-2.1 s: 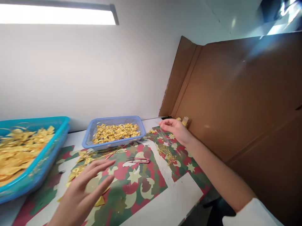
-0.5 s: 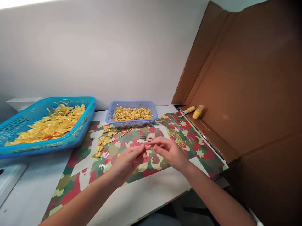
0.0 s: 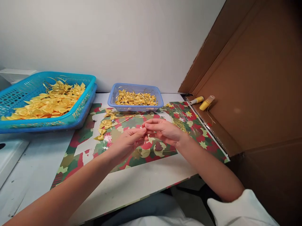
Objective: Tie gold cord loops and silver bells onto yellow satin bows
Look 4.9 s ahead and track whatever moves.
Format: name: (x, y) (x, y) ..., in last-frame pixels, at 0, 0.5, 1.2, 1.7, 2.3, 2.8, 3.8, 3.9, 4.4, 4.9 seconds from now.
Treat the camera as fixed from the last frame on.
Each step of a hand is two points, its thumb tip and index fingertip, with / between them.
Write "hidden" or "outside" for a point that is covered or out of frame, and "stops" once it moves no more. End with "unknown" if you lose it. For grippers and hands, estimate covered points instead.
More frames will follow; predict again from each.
yellow satin bow: (123, 144) (123, 144) (123, 144) (123, 144) (123, 144) (122, 145) (128, 138) stops
gold cord: (146, 129) (147, 126) (166, 127) (167, 127) (169, 131) (147, 129) (133, 142) stops
left hand: (148, 129)/(149, 137) (147, 127)/(150, 132) (150, 157)/(158, 153) (154, 156)/(158, 151) (140, 163)/(142, 150) (125, 146)/(122, 147) (127, 141)/(128, 135) (127, 141)/(128, 134) stops
right hand: (144, 126)/(144, 127) (147, 117)/(147, 120) (182, 87)/(185, 89) (184, 90)/(186, 91) (196, 94)/(200, 99) (159, 111)/(157, 109) (135, 141)/(134, 145) stops

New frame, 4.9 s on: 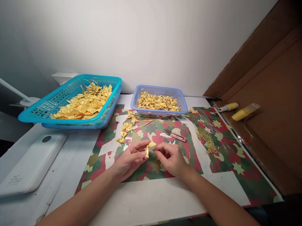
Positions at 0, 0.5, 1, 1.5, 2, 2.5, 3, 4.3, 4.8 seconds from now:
yellow satin bow: (149, 148) (149, 150) (149, 151) (148, 151) (149, 148) (151, 155) (153, 153) (145, 147) (145, 147)
gold cord: (153, 151) (153, 152) (152, 154) (152, 154) (153, 157) (154, 153) (164, 145) (163, 147) (161, 147)
small silver bell: hidden hidden hidden hidden hidden hidden hidden (153, 131) (154, 137)
left hand: (148, 153)/(149, 143) (149, 155)/(150, 144) (149, 156)/(151, 145) (149, 154)/(151, 145) (151, 152)/(151, 142) (156, 159)/(159, 147) (153, 158)/(157, 147) (152, 130)/(151, 131) (154, 136)/(154, 134)
right hand: (157, 153)/(155, 155) (156, 153)/(155, 157) (154, 153)/(153, 157) (152, 153)/(152, 157) (159, 148)/(156, 145) (156, 149)/(152, 154) (180, 134)/(179, 138) (160, 137)/(158, 140) (160, 143)/(158, 147)

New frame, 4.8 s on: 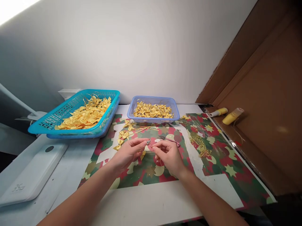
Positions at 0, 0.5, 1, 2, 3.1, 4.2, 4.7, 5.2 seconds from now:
yellow satin bow: (143, 154) (143, 154) (143, 154) hidden (147, 176) (148, 149) stops
gold cord: (154, 152) (152, 178) (148, 183) hidden (149, 179) (147, 156) stops
small silver bell: (148, 143) (147, 170) (145, 181) hidden (147, 217) (148, 167) (149, 171) (148, 172)
left hand: (147, 142)/(149, 140) (147, 175)/(148, 163) (147, 189)/(147, 172) (149, 185)/(148, 180) (169, 165)/(159, 148) (146, 162)/(145, 158) (146, 163)/(142, 162) (146, 164)/(143, 156)
right hand: (153, 148)/(151, 152) (151, 181)/(150, 185) (147, 185)/(148, 183) (144, 186)/(143, 180) (162, 167)/(152, 152) (151, 155)/(149, 160) (152, 158)/(151, 162) (153, 162)/(156, 171)

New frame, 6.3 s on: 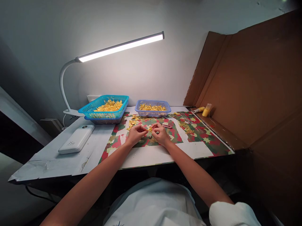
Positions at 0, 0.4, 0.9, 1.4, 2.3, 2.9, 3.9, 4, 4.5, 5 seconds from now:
right hand: (153, 132)/(155, 137) (153, 131)/(154, 136) (153, 132)/(155, 136) (152, 132)/(153, 137) (149, 131)/(147, 134) (149, 131)/(148, 133) (153, 129)/(155, 133) (153, 129)/(156, 134) (153, 130)/(155, 134) (151, 131)/(150, 134)

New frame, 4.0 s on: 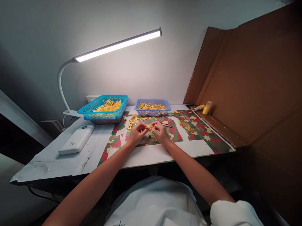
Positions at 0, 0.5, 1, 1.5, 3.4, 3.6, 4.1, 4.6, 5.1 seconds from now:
yellow satin bow: (150, 127) (150, 128) (148, 128) (149, 127) (150, 137) (151, 139) (149, 142) (149, 143) (145, 136)
gold cord: hidden hidden hidden hidden (162, 122) (163, 121) (161, 123) (162, 124) (145, 131)
left hand: (150, 129)/(146, 129) (149, 129)/(146, 130) (148, 130)/(146, 131) (147, 128)/(145, 131) (157, 141)/(155, 135) (158, 144)/(156, 139) (150, 134)/(151, 138) (148, 136)/(150, 139) (145, 128)/(145, 131)
right hand: (152, 128)/(155, 133) (153, 129)/(155, 133) (151, 130)/(149, 133) (149, 131)/(150, 126) unknown

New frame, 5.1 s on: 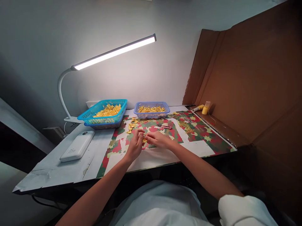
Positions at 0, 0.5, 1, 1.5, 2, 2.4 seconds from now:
yellow satin bow: (145, 139) (150, 130) (150, 132) (148, 132) (149, 133) (150, 134)
gold cord: (145, 135) (146, 129) hidden hidden hidden hidden
left hand: (145, 132)/(145, 134) (145, 128)/(142, 132) (150, 134)/(148, 131) (150, 135)/(144, 132) (149, 134)/(144, 131) (151, 136)/(144, 135)
right hand: (145, 137)/(149, 140) (149, 125)/(154, 131) (148, 127)/(150, 131) (147, 128)/(150, 133) (147, 128)/(151, 133) (147, 130)/(156, 134)

